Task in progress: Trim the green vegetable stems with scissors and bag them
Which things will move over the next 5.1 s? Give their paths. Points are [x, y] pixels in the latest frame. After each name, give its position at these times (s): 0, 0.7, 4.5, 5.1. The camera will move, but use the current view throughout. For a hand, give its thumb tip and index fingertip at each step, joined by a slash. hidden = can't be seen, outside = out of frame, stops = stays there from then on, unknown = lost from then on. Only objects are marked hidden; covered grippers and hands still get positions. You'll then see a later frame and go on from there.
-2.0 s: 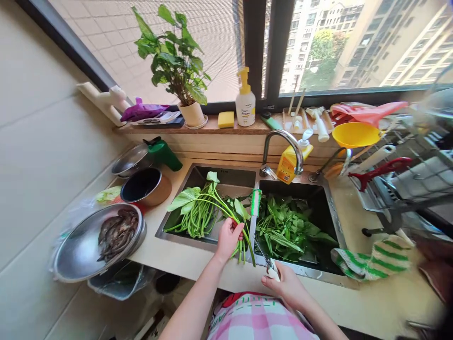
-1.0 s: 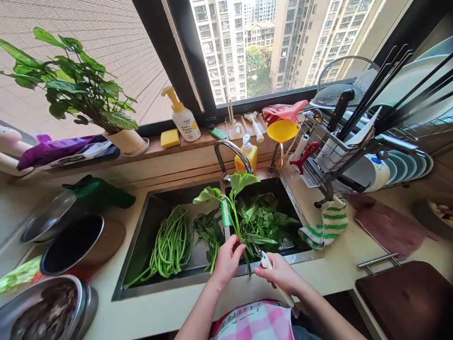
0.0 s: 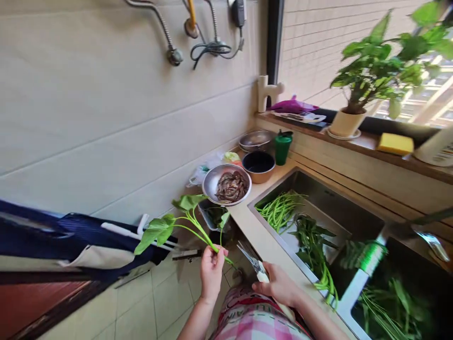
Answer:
white-handled scissors: [260, 271] [213, 210] hidden [214, 231]
branched green stem with broad leaves: [195, 230] [164, 220] [194, 229] [196, 219]
left hand: [222, 250]/[221, 252] [181, 231]/[181, 234] [193, 229]/[195, 228] [194, 226]/[196, 228]
right hand: [255, 287]/[260, 281] [217, 217]/[219, 208] unknown

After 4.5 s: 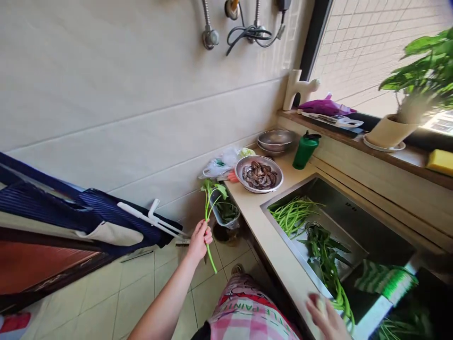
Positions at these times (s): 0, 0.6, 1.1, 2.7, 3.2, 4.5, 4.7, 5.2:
white-handled scissors: hidden [226, 227] [226, 228] [316, 328] outside outside outside outside
branched green stem with broad leaves: [208, 222] [209, 212] [205, 212] hidden outside outside outside [381, 315]

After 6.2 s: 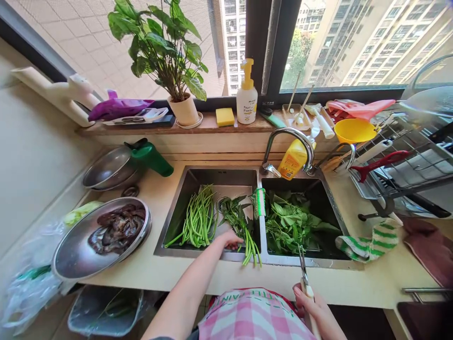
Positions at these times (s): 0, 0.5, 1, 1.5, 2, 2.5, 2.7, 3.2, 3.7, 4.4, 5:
white-handled scissors: [307, 287] [296, 276] [313, 277] [319, 271] [287, 264] [272, 271] [283, 274] [306, 282] [285, 265] [251, 271] [245, 289]
thin pale green stem: [239, 225] [233, 222] [281, 234] [281, 245] [160, 307] [92, 315] hidden hidden hidden hidden hidden
green stem with small leaves: hidden hidden hidden hidden hidden hidden hidden [242, 232] [231, 214] [190, 233] [155, 273]
left hand: [246, 241]/[240, 238] [235, 242]/[233, 239] [270, 261]/[272, 262] [279, 261]/[278, 259] [160, 303]/[158, 300] [109, 297]/[104, 300] [189, 248]/[189, 246] [250, 236]/[243, 238] [237, 235]/[235, 232] [223, 264]/[220, 263] [211, 294]/[209, 290]
right hand: [296, 285]/[298, 296] [286, 278]/[291, 285] [301, 278]/[302, 278] [305, 267]/[310, 278] [278, 274]/[282, 276] [264, 277]/[269, 281] [270, 275]/[274, 281] [293, 278]/[294, 287] [275, 273]/[281, 274] [253, 288]/[260, 280] [246, 309]/[253, 297]

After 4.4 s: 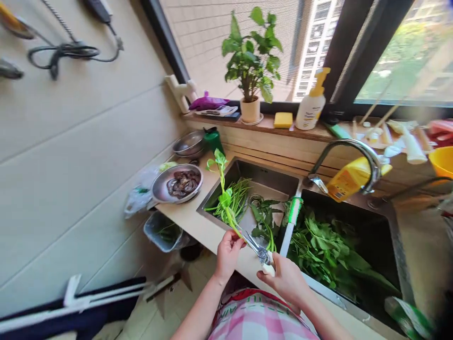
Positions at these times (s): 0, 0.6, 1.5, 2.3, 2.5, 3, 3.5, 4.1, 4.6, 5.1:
white-handled scissors: [265, 259] [254, 270] [173, 246] [291, 283] [324, 295] [340, 296] [371, 301] [376, 299] [387, 306] [388, 308]
green stem with small leaves: [226, 203] [199, 216] [121, 234] [274, 218] [310, 231] [322, 231] [326, 239] [334, 248] [334, 255] [318, 264]
left hand: [244, 238]/[241, 236] [229, 253]/[227, 250] [140, 242]/[142, 243] [273, 256]/[276, 240] [308, 269]/[311, 254] [321, 269]/[324, 253] [314, 270]/[319, 255] [310, 277]/[321, 263] [305, 275]/[319, 264] [309, 277]/[318, 264]
right hand: [262, 272]/[270, 271] [250, 284]/[259, 281] [163, 249]/[170, 252] [276, 281]/[283, 285] [307, 293]/[316, 300] [324, 285]/[330, 297] [353, 286]/[350, 295] [360, 284]/[359, 295] [370, 291]/[362, 300] [378, 303]/[361, 307]

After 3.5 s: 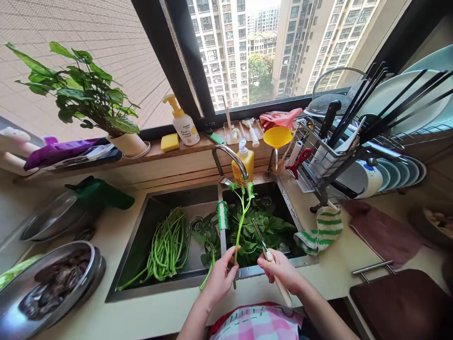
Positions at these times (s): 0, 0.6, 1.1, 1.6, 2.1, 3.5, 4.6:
white-handled scissors: [270, 259] [272, 254] [277, 255] [277, 256] [262, 277] [238, 278] [242, 287]
green stem with small leaves: [240, 230] [247, 232] [249, 238] [240, 257] [163, 261] hidden hidden
long thick green stem: hidden hidden hidden hidden hidden [155, 257] [217, 240]
left hand: [238, 265]/[240, 247] [238, 274]/[243, 253] [234, 275]/[242, 255] [235, 276]/[242, 256] [165, 259]/[166, 248] [156, 276]/[154, 285] [215, 255]/[215, 256]
right hand: [256, 259]/[262, 264] [259, 253]/[267, 259] [264, 254]/[268, 262] [269, 259]/[268, 269] [252, 274]/[254, 275] [230, 287]/[233, 280] [233, 302]/[240, 298]

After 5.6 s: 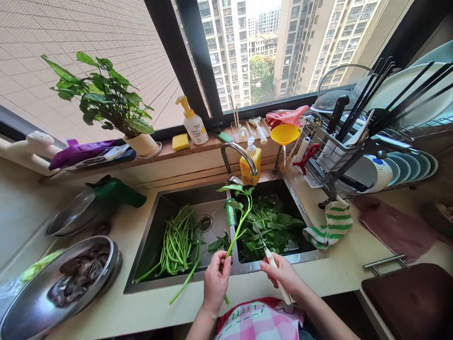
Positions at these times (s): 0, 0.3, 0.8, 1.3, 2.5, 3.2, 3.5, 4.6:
white-handled scissors: [272, 261] [271, 261] [270, 259] [279, 257] [281, 255] [279, 260] [276, 261] [267, 265]
long thick green stem: [235, 236] [235, 239] [238, 241] [237, 242] [237, 246] [189, 243] [172, 239] hidden
curved green stem with narrow leaves: [221, 246] [221, 246] [221, 246] [221, 246] [221, 246] [221, 246] [221, 246] [228, 213]
left hand: [231, 258]/[229, 257] [228, 261]/[227, 258] [232, 260]/[231, 259] [228, 264]/[227, 261] [224, 268]/[225, 264] [187, 248]/[190, 250] [175, 242]/[173, 244] [239, 239]/[236, 237]
right hand: [259, 262]/[266, 267] [262, 265]/[263, 269] [265, 264]/[261, 271] [269, 261]/[272, 267] [272, 260]/[275, 264] [268, 260]/[273, 269] [266, 264]/[270, 271] [258, 278]/[266, 276]

